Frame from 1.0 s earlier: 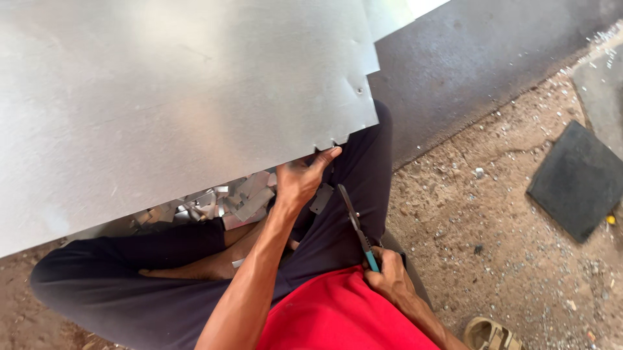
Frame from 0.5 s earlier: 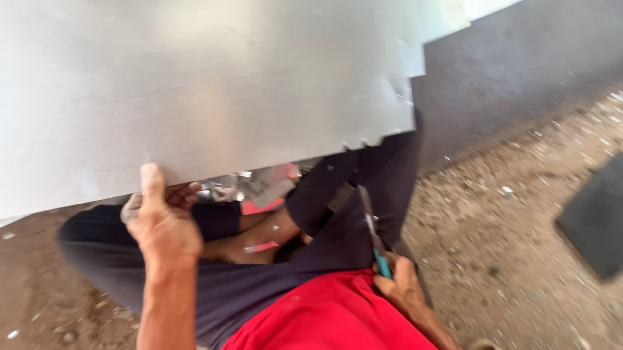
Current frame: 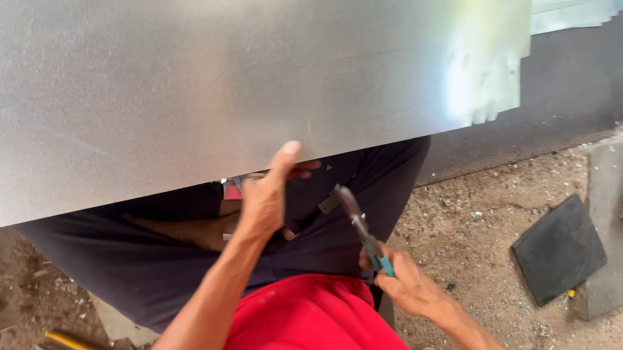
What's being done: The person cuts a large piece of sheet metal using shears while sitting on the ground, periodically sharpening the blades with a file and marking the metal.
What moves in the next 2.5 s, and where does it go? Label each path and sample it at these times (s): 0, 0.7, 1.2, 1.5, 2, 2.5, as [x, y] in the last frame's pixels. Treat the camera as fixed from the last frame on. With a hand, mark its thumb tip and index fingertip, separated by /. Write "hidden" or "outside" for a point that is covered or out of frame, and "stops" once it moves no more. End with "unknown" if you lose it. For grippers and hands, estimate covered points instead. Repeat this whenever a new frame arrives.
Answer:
large silver metal sheet: [258, 87] [276, 105] [251, 104] [230, 103] [223, 92] [57, 103]
teal-handled metal shears: [365, 235] [376, 196] [357, 181] [389, 166] [382, 214] [444, 125]
left hand: [294, 149]/[305, 151] [302, 161]/[306, 156] [353, 140]/[353, 137] [347, 123]/[348, 122] [341, 158]/[318, 126] outside
right hand: [379, 278]/[369, 265] [401, 235]/[395, 230] [330, 242]/[324, 215] [406, 216]/[412, 203] [374, 262]/[363, 246] [468, 181]/[451, 155]

